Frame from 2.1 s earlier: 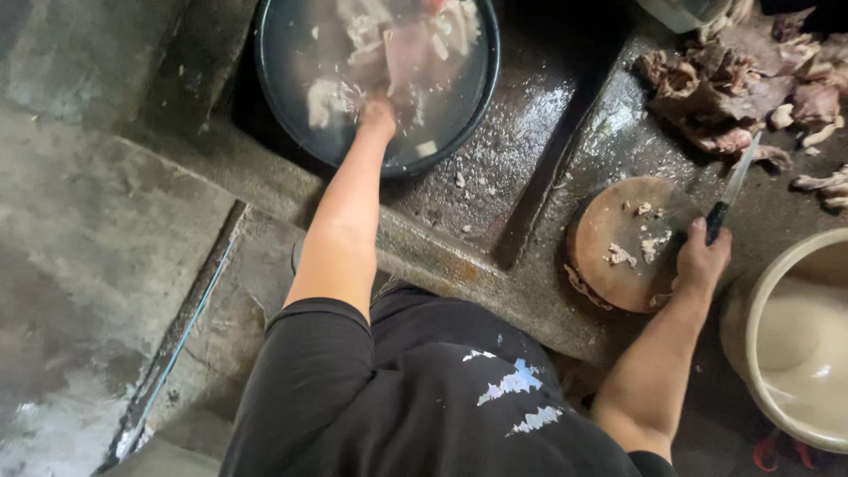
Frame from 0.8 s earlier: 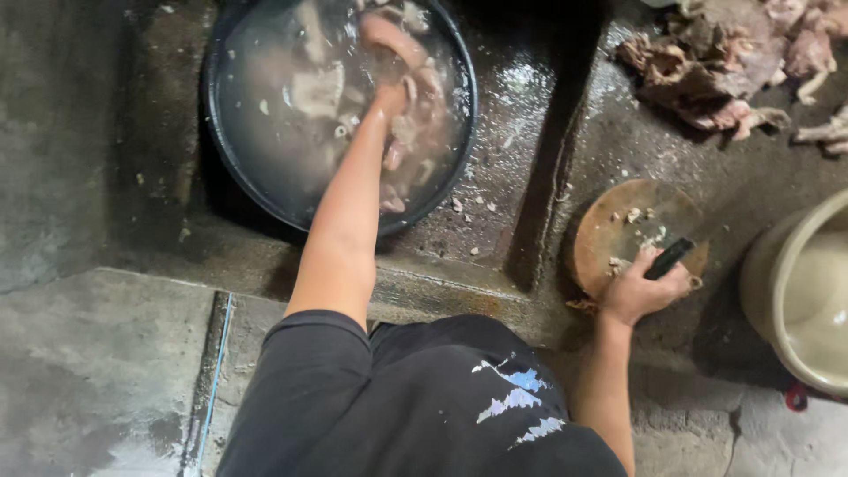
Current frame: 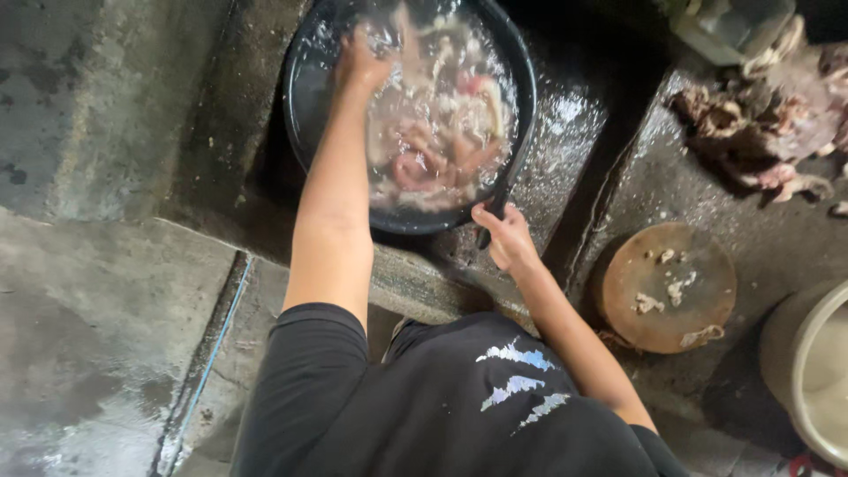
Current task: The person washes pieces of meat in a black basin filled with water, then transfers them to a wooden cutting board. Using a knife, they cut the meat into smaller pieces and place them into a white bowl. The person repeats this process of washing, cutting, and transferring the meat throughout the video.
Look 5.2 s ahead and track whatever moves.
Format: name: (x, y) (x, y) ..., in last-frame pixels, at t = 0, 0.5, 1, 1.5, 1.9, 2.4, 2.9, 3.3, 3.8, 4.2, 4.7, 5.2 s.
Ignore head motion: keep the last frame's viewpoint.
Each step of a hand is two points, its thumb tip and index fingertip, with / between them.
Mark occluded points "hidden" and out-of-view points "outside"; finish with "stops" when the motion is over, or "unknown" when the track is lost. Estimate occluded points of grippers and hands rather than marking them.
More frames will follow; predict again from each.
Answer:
black-handled knife: (504, 192) (546, 200) (564, 220) (621, 307) (660, 361) (678, 380) (656, 358) (652, 323) (644, 290) (634, 311) (632, 295) (625, 312)
black basin: (409, 109) (434, 125) (464, 144) (522, 135) stops
pale fatty meat piece: hidden hidden (463, 58) (564, 172) (654, 285) (645, 278) (645, 278) (649, 282) (648, 274) (653, 278) (650, 276) (656, 281)
thin meat scrap: (702, 335) (702, 335) (702, 335) (702, 335) (702, 335) (700, 309) hidden hidden hidden hidden hidden hidden
left hand: (393, 57)/(358, 21) (450, 105)/(436, 90) (460, 60)/(458, 47) (583, 154)/(579, 145) (658, 304)/(679, 283) (674, 308)/(691, 297) unknown
right hand: (475, 212)/(478, 208) (515, 215)/(517, 212) (525, 247)/(528, 244) (614, 335)/(613, 323) (651, 369)/(646, 360) (666, 388)/(659, 378) (641, 378)/(644, 366) (632, 359)/(658, 335) (620, 331)/(648, 304) (612, 346)/(642, 322) (607, 335)/(636, 309) (603, 349)/(635, 325)

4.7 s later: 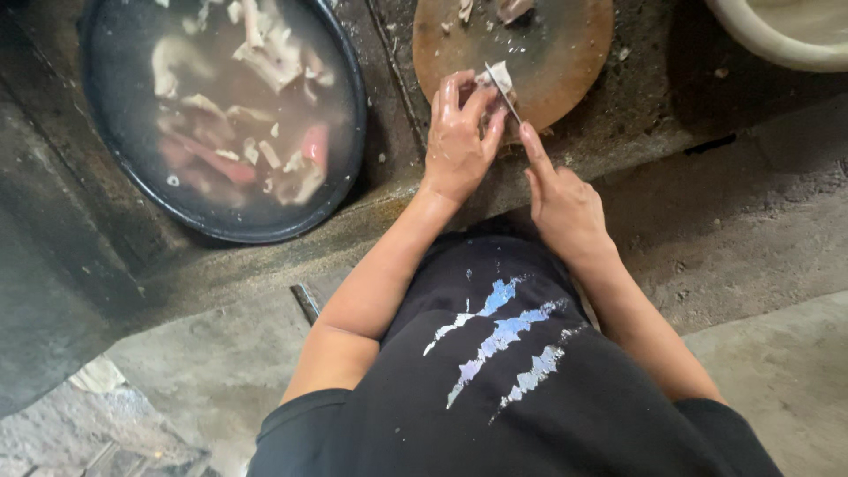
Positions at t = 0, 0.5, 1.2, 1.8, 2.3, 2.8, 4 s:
black-handled knife: (513, 110) (522, 136) (490, 87) (630, 160) (688, 126) (675, 103) (645, 123)
pale fatty meat piece: (493, 83) (497, 87) (499, 78) (546, 3) outside outside outside
left hand: (500, 115)/(492, 90) (495, 118)/(491, 103) (493, 119)/(489, 106) (575, 33)/outside outside (337, 16)/(310, 3) (336, 66)/(352, 55)
right hand: (527, 174)/(525, 124) (534, 191)/(537, 142) (512, 151)/(508, 101) (617, 207)/(645, 163) (671, 176)/(704, 133) (660, 150)/(690, 103) (633, 157)/(646, 118)

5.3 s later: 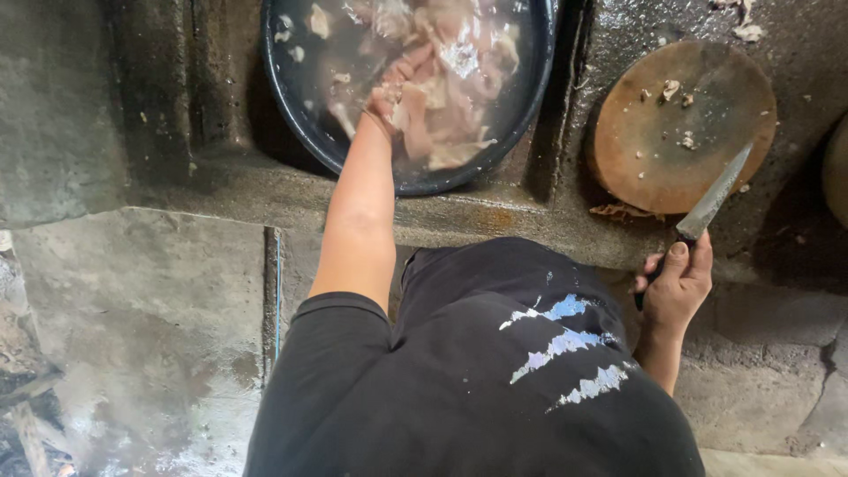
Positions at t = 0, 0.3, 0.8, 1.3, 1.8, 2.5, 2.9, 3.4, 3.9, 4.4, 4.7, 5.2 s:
black-handled knife: (697, 221) (703, 227) (700, 231) (688, 222) (688, 232) (651, 230) (650, 242) (640, 199) (636, 170) (618, 186) (629, 165) (617, 187)
pink meat piece: hidden hidden hidden hidden (424, 139) (669, 149) (666, 175) (651, 172) (660, 180) (636, 176) (645, 174) (641, 169)
left hand: (422, 56)/(436, 52) (432, 51)/(450, 60) (407, 71)/(412, 73) (406, 125)/(399, 112) (437, 130)/(444, 125) (619, 170)/(639, 169) (636, 189)/(643, 173) (623, 191)/(630, 166) (618, 188)/(625, 170) (602, 177)/(614, 161) (602, 177)/(613, 159) (598, 173)/(604, 160)
right hand: (680, 244)/(693, 221) (684, 249)/(697, 227) (683, 250)/(697, 229) (671, 245)/(683, 223) (672, 253)/(685, 232) (628, 259)/(650, 234) (623, 273)/(660, 246) (611, 253)/(645, 216) (613, 226)/(641, 188) (597, 240)/(627, 201) (608, 218)/(641, 178) (598, 243)/(625, 202)

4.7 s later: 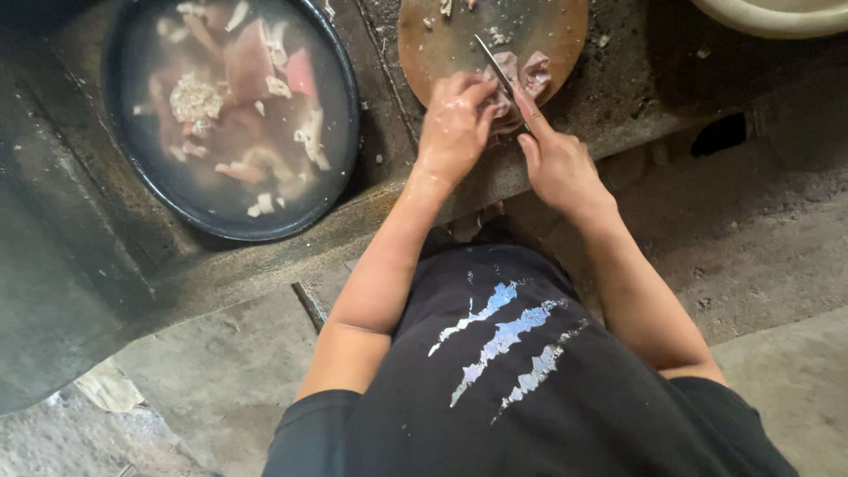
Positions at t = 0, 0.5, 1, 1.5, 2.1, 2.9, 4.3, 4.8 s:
black-handled knife: (505, 82) (506, 111) (502, 107) (496, 118) (591, 109) (645, 63) (681, 38) (671, 56)
pink meat piece: (514, 85) (512, 81) (512, 79) (512, 86) (526, 63) (530, 3) outside outside
left hand: (491, 109)/(490, 85) (488, 106)/(484, 91) (484, 110)/(473, 94) (484, 114)/(476, 104) (538, 96)/(502, 34) outside/(543, 13) (305, 91)/(300, 98) (323, 83)/(358, 77)
right hand: (522, 143)/(522, 88) (523, 175)/(522, 121) (514, 154)/(513, 101) (512, 166)/(506, 111) (588, 162)/(607, 104) (625, 124)/(648, 97) (611, 81)/(624, 88) (601, 91)/(615, 100)

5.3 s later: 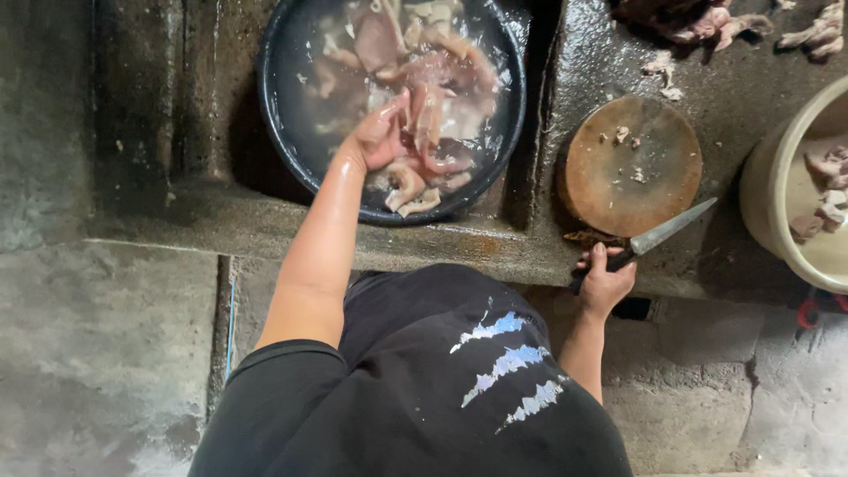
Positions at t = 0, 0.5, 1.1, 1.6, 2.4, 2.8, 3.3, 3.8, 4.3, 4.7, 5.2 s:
black-handled knife: (645, 242) (637, 265) (640, 277) (665, 259) (644, 238) (646, 221) (617, 174) (622, 172) (634, 246) (615, 179) (592, 183)
pink meat piece with white fat: hidden hidden hidden (465, 116) (644, 169) (649, 192) (630, 188) (628, 190) (616, 185) (612, 181) (604, 177)
left hand: (401, 94)/(424, 105) (418, 138)/(428, 139) (449, 134)/(454, 146) (451, 146)/(469, 134) (635, 167)/(639, 142) (629, 195)/(644, 162) (605, 194)/(617, 163) (610, 191)/(613, 167) (583, 174)/(583, 160) (574, 174)/(574, 157) (571, 168)/(573, 151)
right hand: (601, 244)/(610, 252) (617, 263)/(616, 263) (614, 273)/(618, 272) (632, 251)/(635, 254) (618, 254)/(632, 246) (624, 259)/(653, 232) (597, 215)/(622, 187) (598, 217)/(625, 187) (611, 285)/(641, 255) (595, 227)/(618, 194) (579, 234)/(600, 199)

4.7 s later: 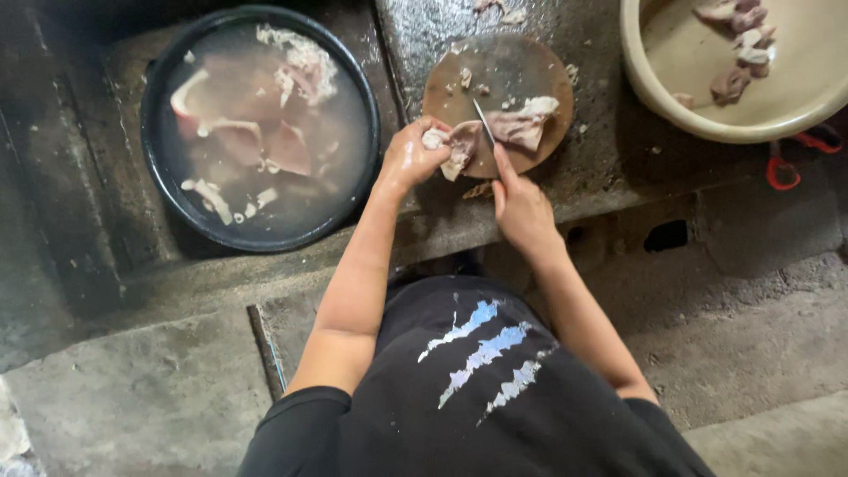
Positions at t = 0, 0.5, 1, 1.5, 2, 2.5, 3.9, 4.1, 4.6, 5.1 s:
black-handled knife: (488, 133) (470, 148) (479, 154) (446, 135) (497, 159) (505, 159) (500, 166) (491, 172) (484, 168) (598, 173)
pink meat piece with white fat: (493, 134) (487, 133) (485, 137) (491, 135) (515, 132) (530, 126) (526, 122) stops
left hand: (447, 148)/(445, 131) (446, 143)/(445, 126) (448, 147)/(426, 122) (450, 149)/(428, 123) (449, 158)/(457, 125) (491, 159)/(487, 144) (479, 161)/(471, 149) (477, 161)/(469, 150) (470, 148)/(459, 137) (515, 158)/(533, 85)
right hand: (496, 186)/(499, 144) (487, 200)/(483, 159) (490, 210)/(490, 166) (460, 194)/(460, 151) (501, 212)/(509, 169) (511, 213)/(516, 170) (505, 204)/(507, 158) (503, 219)/(501, 174) (491, 208)/(492, 162) (578, 211)/(609, 169)

